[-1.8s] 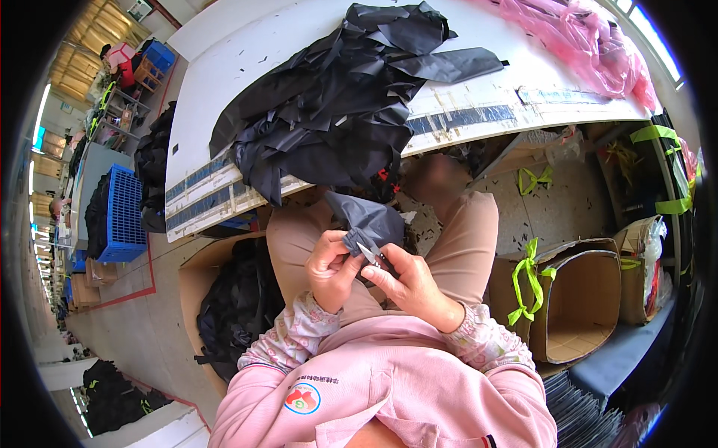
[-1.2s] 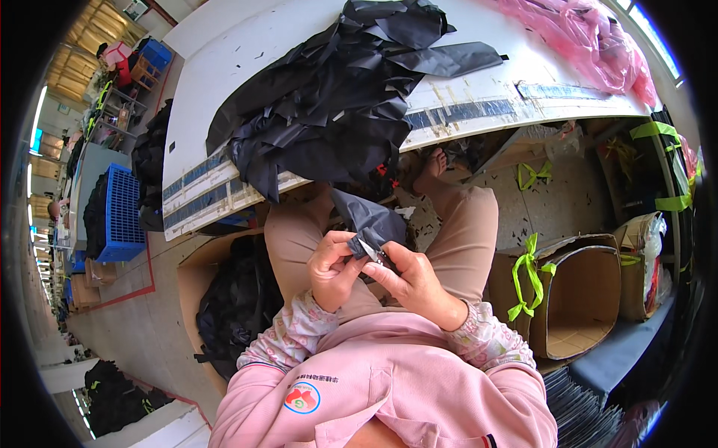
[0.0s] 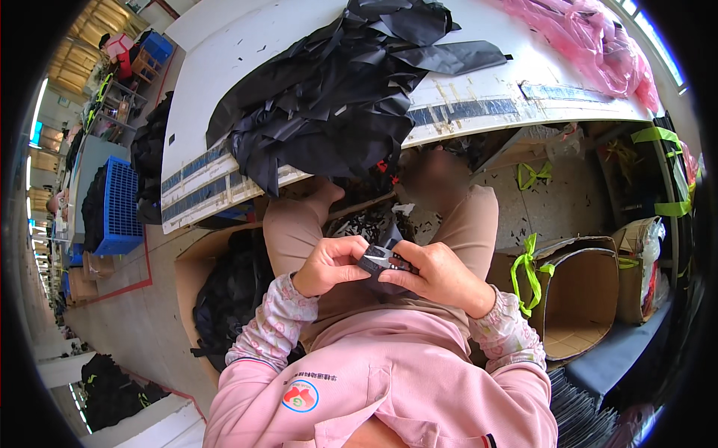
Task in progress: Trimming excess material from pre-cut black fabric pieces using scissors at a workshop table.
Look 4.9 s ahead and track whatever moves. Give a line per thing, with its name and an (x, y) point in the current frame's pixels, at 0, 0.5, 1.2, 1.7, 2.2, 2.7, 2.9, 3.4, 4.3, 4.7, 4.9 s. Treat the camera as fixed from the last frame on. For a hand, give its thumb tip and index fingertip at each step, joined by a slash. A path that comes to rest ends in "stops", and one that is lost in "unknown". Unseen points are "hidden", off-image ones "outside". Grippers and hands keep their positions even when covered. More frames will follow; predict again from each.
small thread-snip scissors: (390, 261) (397, 261) (390, 287) (388, 291) (387, 258) (388, 259) (387, 260) (393, 255) (380, 151) (374, 296) (406, 251)
black fabric piece: (380, 260) (385, 268) (377, 312) (375, 316) (381, 241) (380, 241) (379, 241) (359, 251) hidden hidden hidden
black fabric piece: hidden hidden hidden hidden hidden hidden hidden hidden (352, 144) (388, 209) (379, 205)
left hand: (368, 275)/(373, 268) (367, 280)/(372, 273) (355, 301)/(358, 301) (357, 308)/(361, 306) (370, 255)/(373, 251) (372, 260)/(373, 256) (373, 262)/(375, 257) (347, 262)/(342, 257) (296, 209)/(308, 204) (371, 211)/(374, 190) (351, 219)/(353, 198)
right hand: (386, 279)/(407, 267) (392, 280)/(411, 269) (390, 308)/(399, 288) (391, 309)/(398, 291) (385, 277)/(393, 247) (385, 277)/(403, 264) (383, 276)/(403, 263) (388, 268)/(406, 258) (385, 161)/(385, 148) (377, 296)/(364, 286) (393, 253)/(390, 231)

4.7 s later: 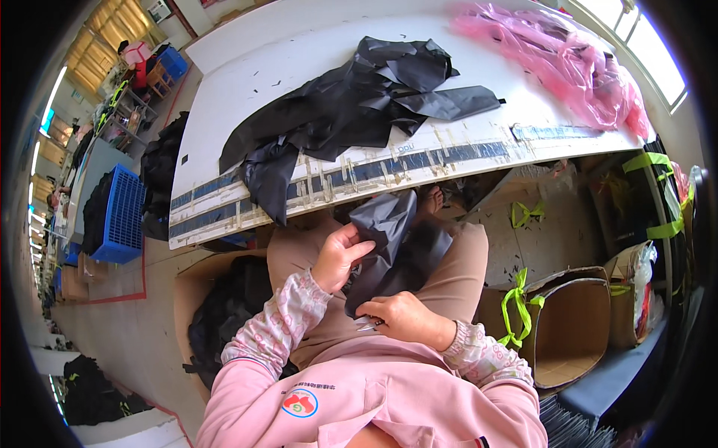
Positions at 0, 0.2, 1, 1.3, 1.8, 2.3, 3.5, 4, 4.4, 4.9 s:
small thread-snip scissors: (371, 323) (403, 282) (464, 247) (463, 260) (394, 268) (402, 271) (392, 268) (377, 278) (383, 279) (388, 275)
black fabric piece: (388, 244) (381, 239) (392, 231) (392, 260) (376, 266) (381, 288) (363, 258) (365, 259) (367, 262) (370, 267)
left hand: (373, 245)/(376, 227) (354, 251)/(357, 232) (351, 257)/(328, 208) (352, 262)/(351, 240) (358, 266)/(360, 257) (367, 273)/(371, 260) (357, 267)/(357, 258) (361, 274)/(360, 266) (363, 277)/(364, 267) (364, 281)/(367, 272)
right hand: (374, 323)/(363, 312) (391, 283)/(389, 263) (433, 244)/(454, 212) (442, 243)/(460, 221) (382, 272)/(386, 260) (381, 274)/(387, 269) (383, 281)/(392, 285) (367, 287)/(378, 292) (371, 286)/(383, 285) (378, 284)/(392, 291)

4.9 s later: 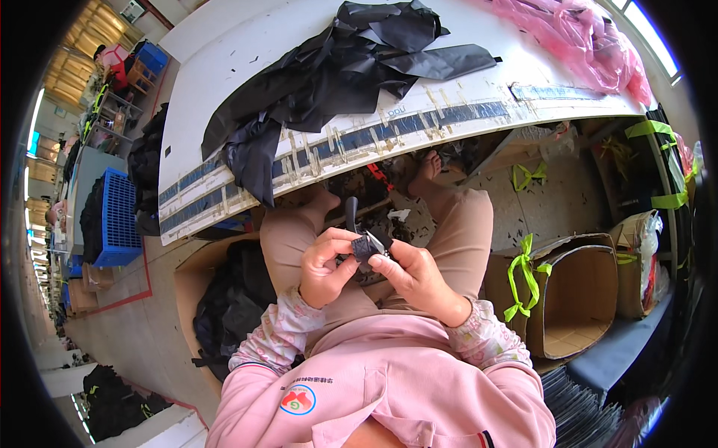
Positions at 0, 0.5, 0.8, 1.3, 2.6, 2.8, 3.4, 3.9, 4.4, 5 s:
small thread-snip scissors: (384, 252) (392, 259) (389, 260) (395, 262) (394, 276) (400, 262) (391, 261) (387, 260) (409, 241) (395, 242)
black fabric piece: (363, 244) (372, 270) (374, 273) (373, 279) (376, 301) (371, 267) (377, 267) (376, 269) (316, 266) hidden
left hand: (358, 260)/(360, 250) (361, 270)/(365, 261) (365, 275)/(370, 266) (361, 281)/(367, 275) (362, 292)/(369, 288) (366, 260)/(370, 253) (370, 260)/(372, 253) (370, 263)/(370, 256) (275, 281)/(273, 278) (273, 166)/(271, 160)
right hand: (372, 262)/(389, 268) (386, 277)/(408, 265) (383, 279)/(405, 266) (392, 280)/(412, 270) (392, 296)/(408, 278) (389, 280)/(410, 265) (382, 278)/(406, 267) (381, 275)/(403, 265) (400, 255)/(419, 244) (392, 247)/(397, 235)

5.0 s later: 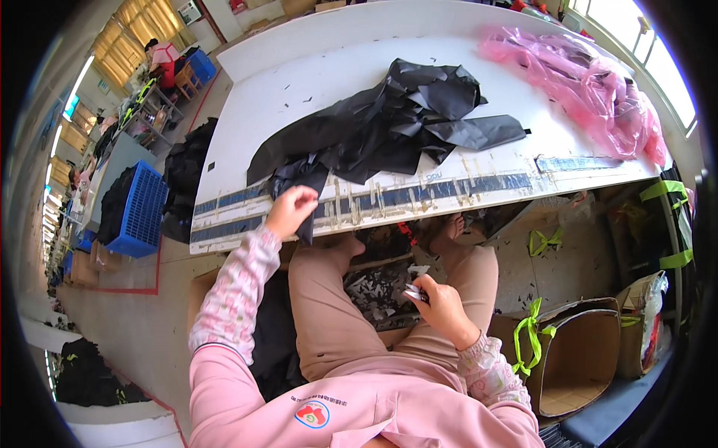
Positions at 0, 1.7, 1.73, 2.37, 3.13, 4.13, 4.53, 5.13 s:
small thread-snip scissors: (417, 293) (459, 287) (459, 287) (448, 148) (580, 102) (435, 279) (396, 310) (448, 294)
black fabric piece: (479, 132) (479, 132) (479, 132) (485, 135) (528, 125) (341, 304) (329, 286) (378, 295)
pile of black fabric pieces: (365, 129) (378, 93) (378, 98) (356, 123) (337, 148) stops
left hand: (316, 206)/(315, 200) (346, 43)/(366, 32) (339, 51)/(360, 39) unknown
right hand: (414, 298)/(420, 288) (456, 284)/(462, 281) (457, 284)/(463, 282) (449, 155)/(456, 143) (561, 96)/(583, 96) (431, 272)/(430, 274) (387, 317)/(384, 311) (438, 305)/(445, 303)

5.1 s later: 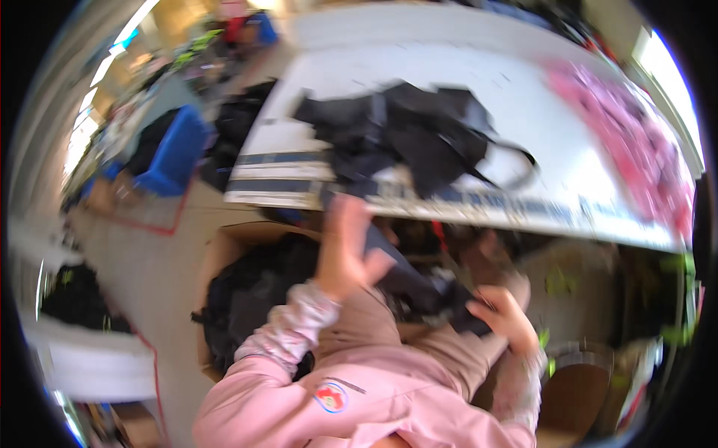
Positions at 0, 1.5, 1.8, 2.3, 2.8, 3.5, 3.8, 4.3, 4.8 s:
small thread-snip scissors: (482, 300) (516, 279) (525, 281) (485, 297) (476, 299) (464, 302) (466, 300) (467, 285) (445, 299)
black fabric piece: (417, 284) (449, 289) (449, 284) (453, 276) (434, 313) (439, 316) (446, 315) (452, 310) (442, 278)
left hand: (385, 256)/(364, 207) (431, 280)/(440, 273) (431, 276)/(436, 266) (449, 286)/(453, 248) (446, 293)/(451, 283) (435, 295)/(439, 288) (432, 310)/(437, 299) (434, 308)/(440, 299) (423, 286)/(424, 280)
right hand: (471, 308)/(476, 309) (498, 281)/(501, 258) (499, 287)/(513, 260) (471, 288)/(480, 265) (466, 285)/(468, 283) (444, 301)/(449, 298) (448, 299)/(455, 297) (443, 296)/(445, 288) (433, 307)/(435, 313)

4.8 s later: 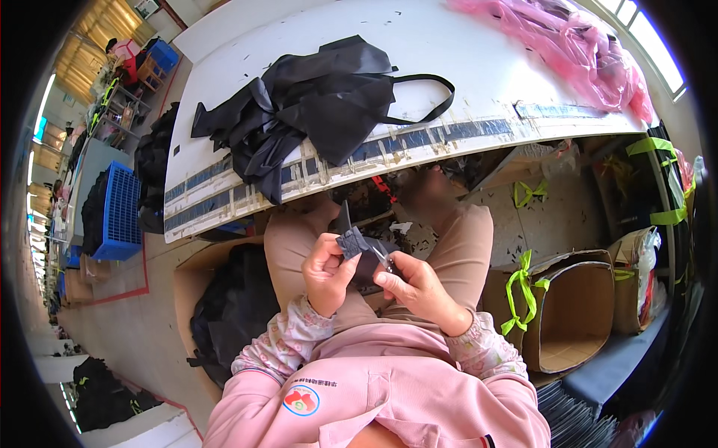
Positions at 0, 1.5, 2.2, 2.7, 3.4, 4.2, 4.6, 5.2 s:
small thread-snip scissors: (386, 263) (381, 268) (389, 265) (398, 274) (402, 279) (398, 299) stops
black fabric piece: (361, 249) (367, 251) (372, 257) (378, 273) (385, 286) (378, 319) stops
left hand: (358, 258)/(356, 252) (370, 272)/(369, 265) (371, 275)/(372, 268) (368, 280)/(369, 275) (375, 293)/(380, 288) (363, 310)/(364, 310) (364, 311)/(367, 310) (367, 316)/(368, 314)
right hand: (375, 277)/(383, 280) (371, 279)/(389, 279) (379, 280)/(396, 286) (390, 291)/(411, 284) (396, 296)/(416, 289) (399, 320)/(409, 301) stops

